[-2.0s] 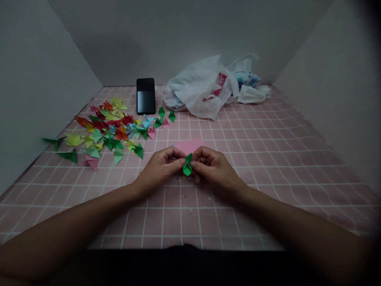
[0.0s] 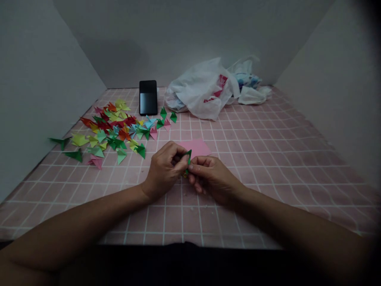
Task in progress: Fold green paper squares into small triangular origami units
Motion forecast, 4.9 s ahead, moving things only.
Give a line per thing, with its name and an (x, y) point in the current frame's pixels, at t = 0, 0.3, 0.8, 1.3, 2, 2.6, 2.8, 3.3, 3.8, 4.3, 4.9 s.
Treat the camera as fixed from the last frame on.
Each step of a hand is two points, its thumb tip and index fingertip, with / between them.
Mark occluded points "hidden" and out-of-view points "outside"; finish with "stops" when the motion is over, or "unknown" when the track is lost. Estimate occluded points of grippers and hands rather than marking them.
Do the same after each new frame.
green origami paper: (189, 159) (188, 158) (188, 154) (188, 154) (185, 154) (185, 156) (186, 156) (188, 163) (188, 159) (187, 164) (187, 167)
left hand: (186, 155)/(186, 158) (185, 153)/(185, 157) (184, 152)/(185, 156) (184, 153)/(185, 157) (178, 151)/(175, 154) (177, 154)/(177, 154) (180, 155)/(178, 156) (185, 162)/(186, 161) (184, 160)/(188, 157) (189, 159)/(190, 163) (191, 161)/(190, 166)
right hand: (184, 166)/(192, 173) (185, 162)/(190, 171) (184, 163)/(189, 172) (184, 164)/(189, 170) (192, 158)/(196, 164) (187, 165)/(191, 159) (188, 161)/(193, 160) (191, 162)/(194, 170) (188, 160)/(193, 163) stops

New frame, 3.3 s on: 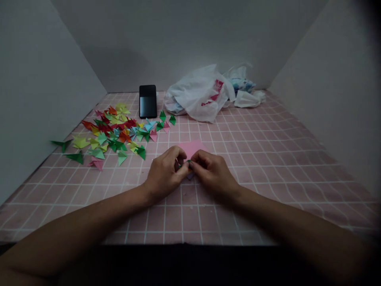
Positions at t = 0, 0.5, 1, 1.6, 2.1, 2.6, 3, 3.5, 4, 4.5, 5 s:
green origami paper: (187, 163) (187, 159) (186, 164) (186, 167) (188, 173) (187, 168) stops
left hand: (184, 162)/(185, 162) (183, 160)/(187, 157) (188, 159)/(189, 163) (190, 161)/(189, 166) (192, 169)/(188, 172) (191, 165)/(186, 168) (191, 161)/(186, 167) stops

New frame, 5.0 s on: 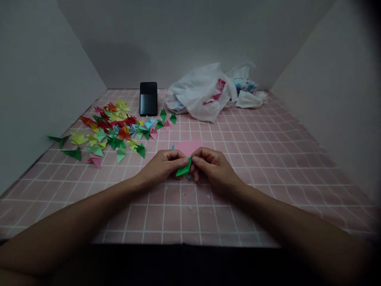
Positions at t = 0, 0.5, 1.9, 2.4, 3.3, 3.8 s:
green origami paper: (185, 168) (185, 170) (189, 161) stops
left hand: (192, 160)/(187, 167) (193, 163)/(187, 168) (192, 165)/(188, 159) (187, 159)/(184, 146) (192, 163)/(186, 151) (191, 166)/(187, 152)

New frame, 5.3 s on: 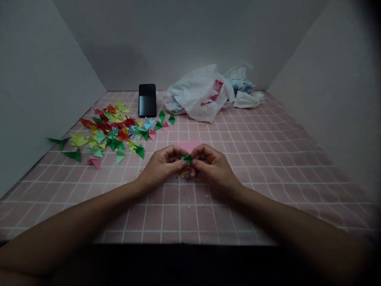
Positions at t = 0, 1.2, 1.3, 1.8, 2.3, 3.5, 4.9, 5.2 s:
green origami paper: (187, 160) (186, 157) (186, 157) (187, 158) (187, 160) (186, 166) (185, 170) (186, 175)
left hand: (191, 165)/(187, 156) (189, 162)/(189, 159) (186, 161)/(188, 160) (187, 156)/(185, 153) (191, 158)/(185, 165) (191, 161)/(185, 165) (188, 167)/(184, 168) (191, 167)/(184, 171)
right hand: (188, 162)/(192, 158) (188, 159)/(191, 163) (190, 156)/(191, 163) (188, 157)/(194, 163) (187, 158)/(193, 167) stops

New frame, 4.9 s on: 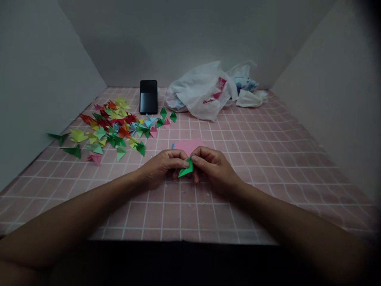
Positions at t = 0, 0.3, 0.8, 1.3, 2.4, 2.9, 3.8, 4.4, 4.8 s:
green origami paper: (186, 168) (187, 173) (192, 160) (192, 159) (193, 153) (187, 155) (190, 167) (189, 168) (187, 165)
left hand: (190, 165)/(185, 166) (193, 165)/(186, 169) (195, 167)/(186, 168) (195, 160)/(187, 168) (190, 160)/(190, 147) (185, 154)/(180, 147) (190, 158)/(187, 161) (189, 158)/(187, 163) (185, 153)/(182, 161)
right hand: (189, 157)/(194, 164) (187, 158)/(194, 166) (195, 150)/(200, 160) (196, 151)/(199, 161) (196, 147)/(201, 158) (188, 158)/(191, 162) (188, 156)/(192, 163) (189, 158)/(194, 167) (187, 158)/(188, 162)

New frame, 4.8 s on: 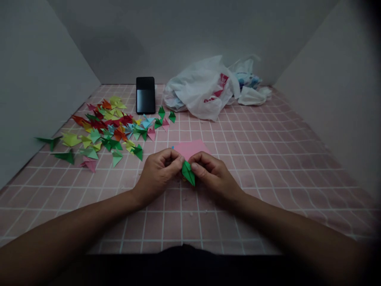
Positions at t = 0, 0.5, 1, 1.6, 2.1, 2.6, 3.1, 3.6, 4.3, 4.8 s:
green origami paper: (188, 172) (184, 165) (188, 167) (190, 169) (192, 166) (192, 163) (194, 165) (194, 162) (190, 166) (189, 162)
left hand: (186, 159)/(183, 167) (182, 154)/(177, 161) (191, 160)/(186, 163) (192, 164)/(188, 169) (194, 169)/(189, 170) (194, 164)/(185, 171) (197, 169)/(187, 175) (197, 173)/(192, 164) (195, 167)/(187, 172) (196, 169)/(187, 162)
right hand: (188, 165)/(189, 169) (186, 170)/(194, 173) (191, 164)/(197, 168) (191, 162)/(197, 169) (195, 158)/(198, 167) (197, 151)/(197, 164) (197, 157)/(198, 171) (199, 152)/(202, 167) (190, 162)/(196, 168) (190, 164)/(196, 158)

